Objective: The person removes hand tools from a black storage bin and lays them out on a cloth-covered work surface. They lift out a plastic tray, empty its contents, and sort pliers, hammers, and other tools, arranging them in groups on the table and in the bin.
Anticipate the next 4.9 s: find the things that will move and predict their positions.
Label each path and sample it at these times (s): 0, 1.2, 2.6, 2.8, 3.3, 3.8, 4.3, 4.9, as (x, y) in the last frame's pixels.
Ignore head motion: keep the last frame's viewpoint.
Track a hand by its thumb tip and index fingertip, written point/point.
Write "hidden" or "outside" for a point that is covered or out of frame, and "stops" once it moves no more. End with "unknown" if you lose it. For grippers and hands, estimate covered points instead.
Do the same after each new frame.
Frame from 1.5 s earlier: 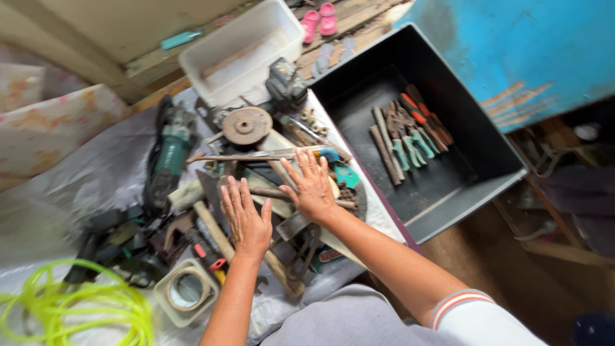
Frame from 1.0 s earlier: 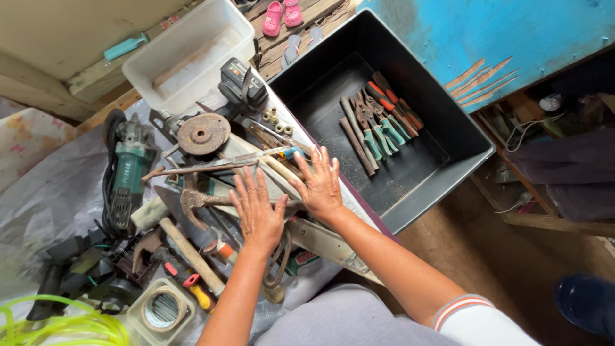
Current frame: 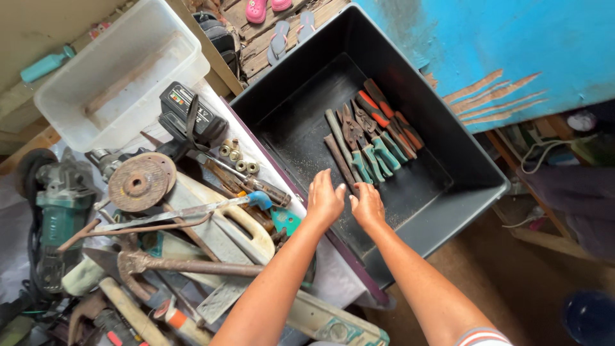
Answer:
rusty brown metal rod: (339, 161) (335, 162) (332, 191) (305, 212) (196, 279) (117, 312) (143, 301) (131, 299)
gray metal pipe: (341, 142) (340, 149) (346, 168) (322, 178) (206, 232) (103, 298) (130, 273) (129, 273)
left hand: (343, 187)/(325, 169) (340, 182)/(330, 179) (339, 206)/(335, 196) (315, 228)/(312, 216) (206, 291)/(201, 278) (134, 321)/(135, 310) (145, 300)/(141, 293) (140, 305)/(112, 295)
right hand: (351, 197)/(357, 185) (345, 187)/(349, 183) (356, 203)/(351, 210) (339, 216)/(334, 228) (238, 277)/(242, 289) (131, 344)/(153, 339) (138, 314)/(160, 308) (160, 327)/(154, 308)

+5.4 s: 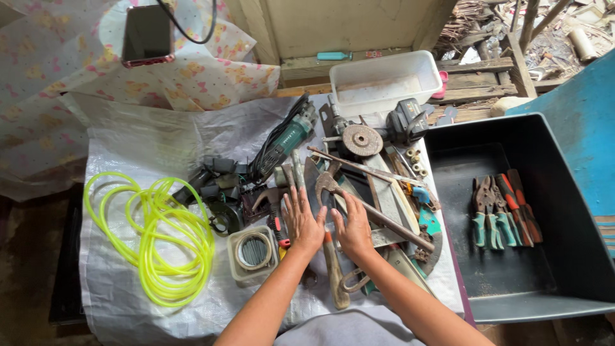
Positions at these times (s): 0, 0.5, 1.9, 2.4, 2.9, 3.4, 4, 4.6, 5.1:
teal-handled tin snips: (482, 210) (482, 210) (482, 210) (482, 210) (469, 204) (469, 205) (484, 187) (402, 178) (323, 197)
left hand: (325, 208)/(300, 187) (370, 202)/(347, 174) (500, 221)/(495, 192) (475, 224)/(458, 210) (464, 223)/(451, 218) (466, 219)/(464, 227) (490, 207)/(473, 204) (416, 200)/(402, 200) (337, 214)/(329, 218)
right hand: (334, 211)/(345, 193) (373, 205)/(390, 180) (487, 227)/(510, 216) (489, 245)/(501, 238) (469, 232)/(477, 229) (466, 225)/(468, 223) (478, 219)/(480, 212) (413, 222)/(413, 207) (336, 240)/(336, 224)

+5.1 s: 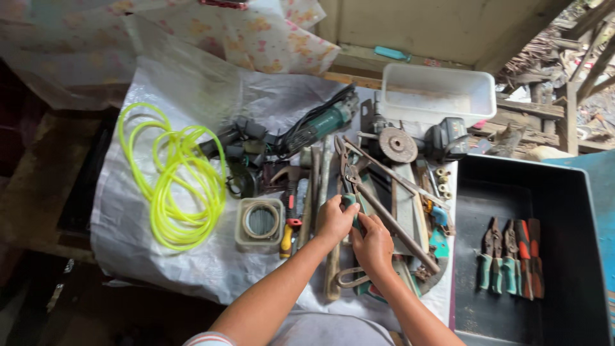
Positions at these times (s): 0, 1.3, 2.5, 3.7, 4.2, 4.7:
teal-handled tin snips: (349, 185) (339, 162) (357, 155) stops
left hand: (358, 204)/(348, 206) (345, 182)/(335, 173) (417, 211)/(413, 177) unknown
right hand: (351, 229)/(356, 214) (360, 187)/(365, 167) (422, 206)/(445, 190) (489, 261)/(514, 259) (482, 269)/(498, 266) (478, 262)/(488, 262)

